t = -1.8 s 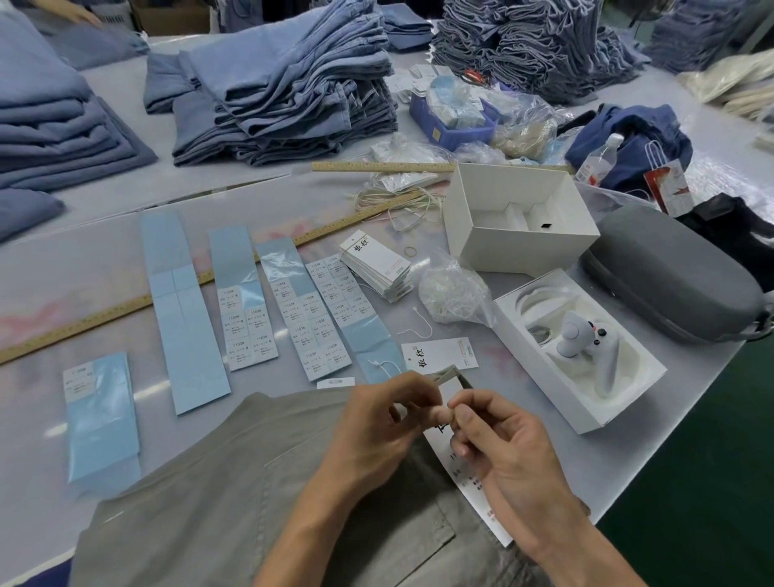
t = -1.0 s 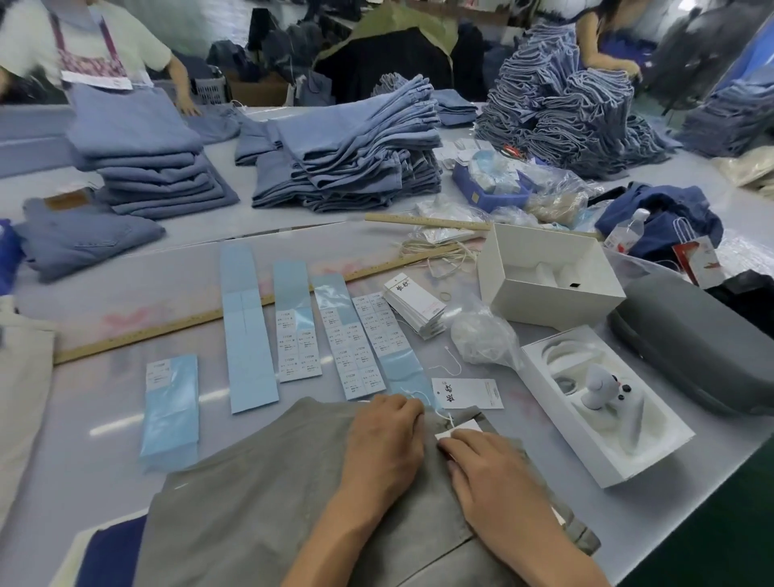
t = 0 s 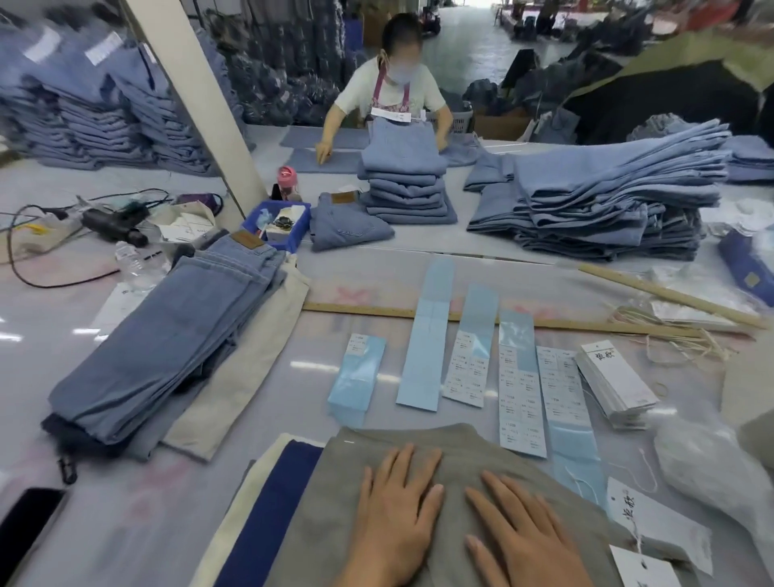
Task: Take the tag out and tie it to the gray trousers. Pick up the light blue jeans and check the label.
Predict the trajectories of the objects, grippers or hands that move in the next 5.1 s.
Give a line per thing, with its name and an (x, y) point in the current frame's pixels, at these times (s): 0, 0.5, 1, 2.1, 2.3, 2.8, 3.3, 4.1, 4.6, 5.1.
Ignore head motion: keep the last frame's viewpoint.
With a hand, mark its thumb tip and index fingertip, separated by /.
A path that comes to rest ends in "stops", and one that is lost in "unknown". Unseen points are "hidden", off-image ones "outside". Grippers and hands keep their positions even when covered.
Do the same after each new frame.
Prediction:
folded light blue jeans: (169, 333) (169, 333) (159, 329) (339, 174) (376, 284) outside outside (485, 569) outside outside
left hand: (437, 479)/(436, 436) (222, 424)/(225, 411) (104, 384)/(91, 409) (270, 40)/(271, 53) unknown
right hand: (469, 512)/(468, 534) (396, 472)/(409, 436) (258, 446)/(264, 420) (349, 355)/(304, 351) unknown

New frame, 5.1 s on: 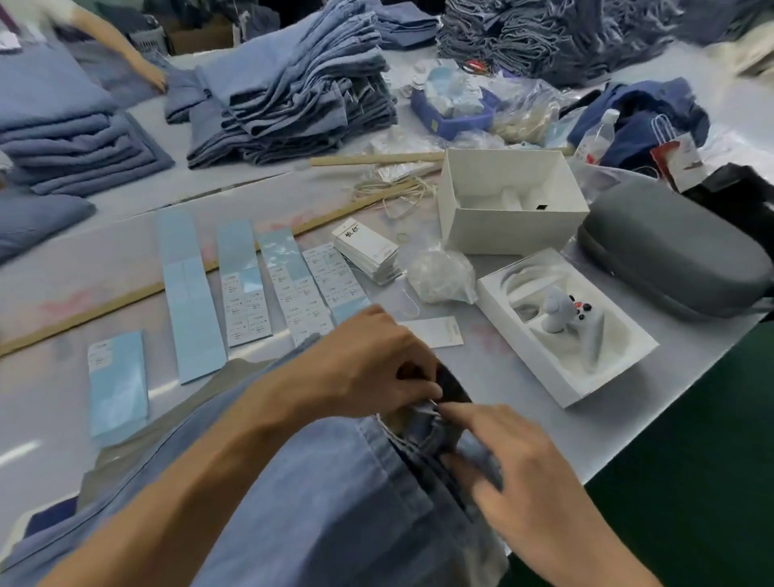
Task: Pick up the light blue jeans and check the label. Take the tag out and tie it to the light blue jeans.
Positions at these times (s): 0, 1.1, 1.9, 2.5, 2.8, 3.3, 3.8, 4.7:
folded light blue jeans: (302, 496) (302, 483) (311, 517) (269, 480) (259, 474) (284, 463) (287, 476) (150, 453)
left hand: (447, 383)/(432, 386) (359, 328)/(375, 313) (394, 362)/(413, 389) (377, 460)/(397, 455) (367, 432)/(390, 442) (377, 429)/(411, 428) (390, 420)/(418, 429) (133, 316)/(142, 310)
right hand: (445, 466)/(425, 416) (410, 408)/(417, 379) (433, 451)/(422, 473) (439, 419)/(435, 410) (401, 426)/(412, 403) (438, 419)/(436, 413) (439, 420)/(437, 419) (132, 348)/(131, 346)

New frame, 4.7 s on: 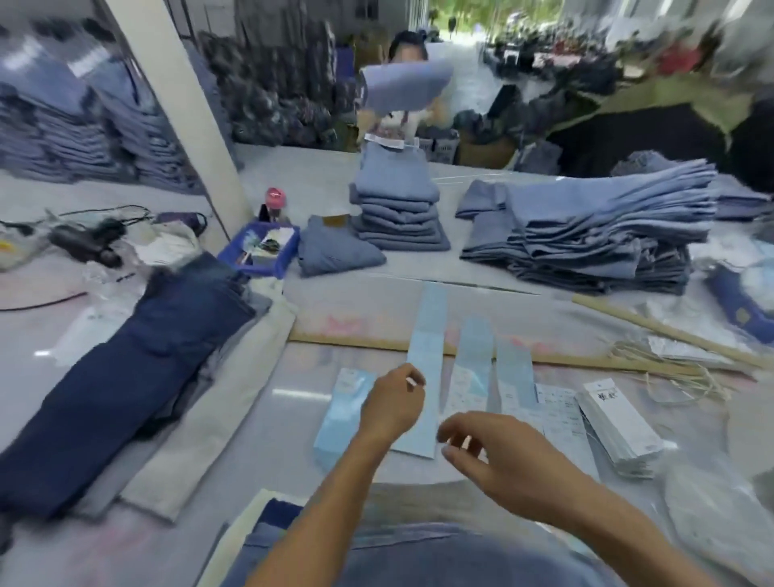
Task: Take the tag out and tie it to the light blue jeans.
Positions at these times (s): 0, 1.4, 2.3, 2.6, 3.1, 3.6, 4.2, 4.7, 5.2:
small white size sticker: (348, 380) (348, 380) (344, 378) (349, 373) (482, 340) (595, 425) outside (730, 561) (708, 533)
white paper hang tag: (662, 580) (662, 580) (662, 580) (662, 580) (662, 580) (662, 580) (686, 559) (661, 537) (685, 527)
left hand: (416, 388)/(426, 387) (336, 404)/(333, 393) (337, 406)/(329, 390) (337, 412)/(338, 392) (351, 390)/(352, 370) (653, 570)/(649, 531) (674, 544)/(681, 525) (657, 492)/(654, 485) (694, 482)/(691, 484)
right hand: (442, 443)/(436, 436) (346, 387)/(346, 385) (353, 380)/(356, 382) (359, 366)/(358, 368) (498, 339)/(496, 338) outside outside (744, 569)/(756, 558) (724, 550)/(734, 533)

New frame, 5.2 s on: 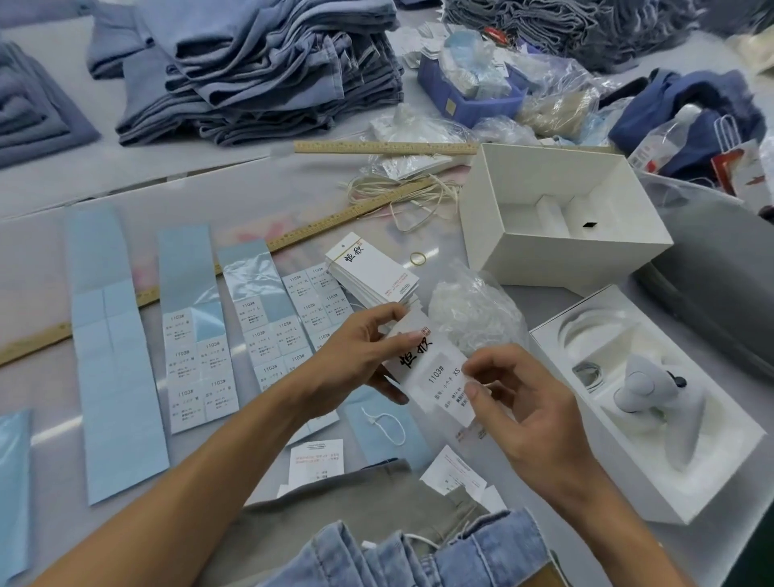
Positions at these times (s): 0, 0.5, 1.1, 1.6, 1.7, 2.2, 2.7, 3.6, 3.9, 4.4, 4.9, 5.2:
folded light blue jeans: (411, 560) (411, 560) (411, 560) (411, 560) (411, 560) (411, 560) (411, 560) (411, 560) (411, 560) (411, 560) (411, 560) outside
small white size sticker: (447, 384) (445, 391) (446, 342) (308, 310) (305, 319) (294, 353) (182, 575) hidden hidden hidden hidden hidden
white paper hang tag: (435, 374) (439, 381) (443, 338) (312, 307) (309, 316) (310, 348) (297, 437) outside (414, 569) (666, 504) hidden hidden
white tag string: (385, 425) (385, 425) (385, 425) (379, 408) (370, 410) (359, 322) (269, 480) hidden hidden hidden outside outside
left hand: (424, 332)/(425, 333) (439, 358)/(430, 331) (430, 334)/(426, 305) (301, 310)/(300, 285) (295, 317)/(293, 294) (266, 337)/(298, 327) (150, 549)/(128, 429) unknown
right hand: (465, 389)/(466, 372) (460, 390)/(456, 375) (450, 370)/(443, 351) (368, 415)/(371, 401) (365, 412)/(367, 405) (363, 319)/(359, 317) (232, 392)/(224, 417) unknown

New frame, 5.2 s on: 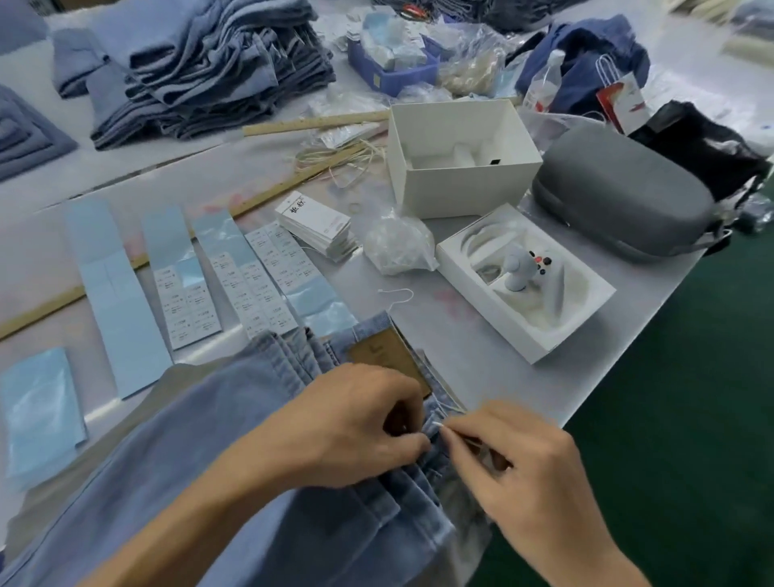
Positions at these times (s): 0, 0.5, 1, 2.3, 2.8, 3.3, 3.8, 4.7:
folded light blue jeans: (260, 472) (246, 481) (249, 476) (241, 485) stops
small white size sticker: hidden hidden hidden (483, 467) (471, 459) (468, 461) (464, 464) (458, 468)
white paper hang tag: hidden hidden hidden (479, 462) (467, 452) (460, 457) (460, 452) (454, 457)
white tag string: (452, 430) (410, 419) (384, 408) (373, 382) (383, 394) (400, 370) (459, 383) (450, 374)
left hand: (432, 431)/(411, 426) (392, 410)/(412, 404) (393, 413)/(409, 408) (327, 306)/(333, 316) (379, 331)/(383, 330) (400, 333)/(382, 335) (438, 383)/(444, 371) (441, 366)/(444, 366)
right hand: (444, 428)/(443, 429) (416, 421)/(412, 432) (412, 427)/(408, 431) (441, 399)/(431, 379) (469, 411)/(459, 388) (450, 419)/(447, 408) (492, 394)/(478, 381) (461, 376)/(453, 371)

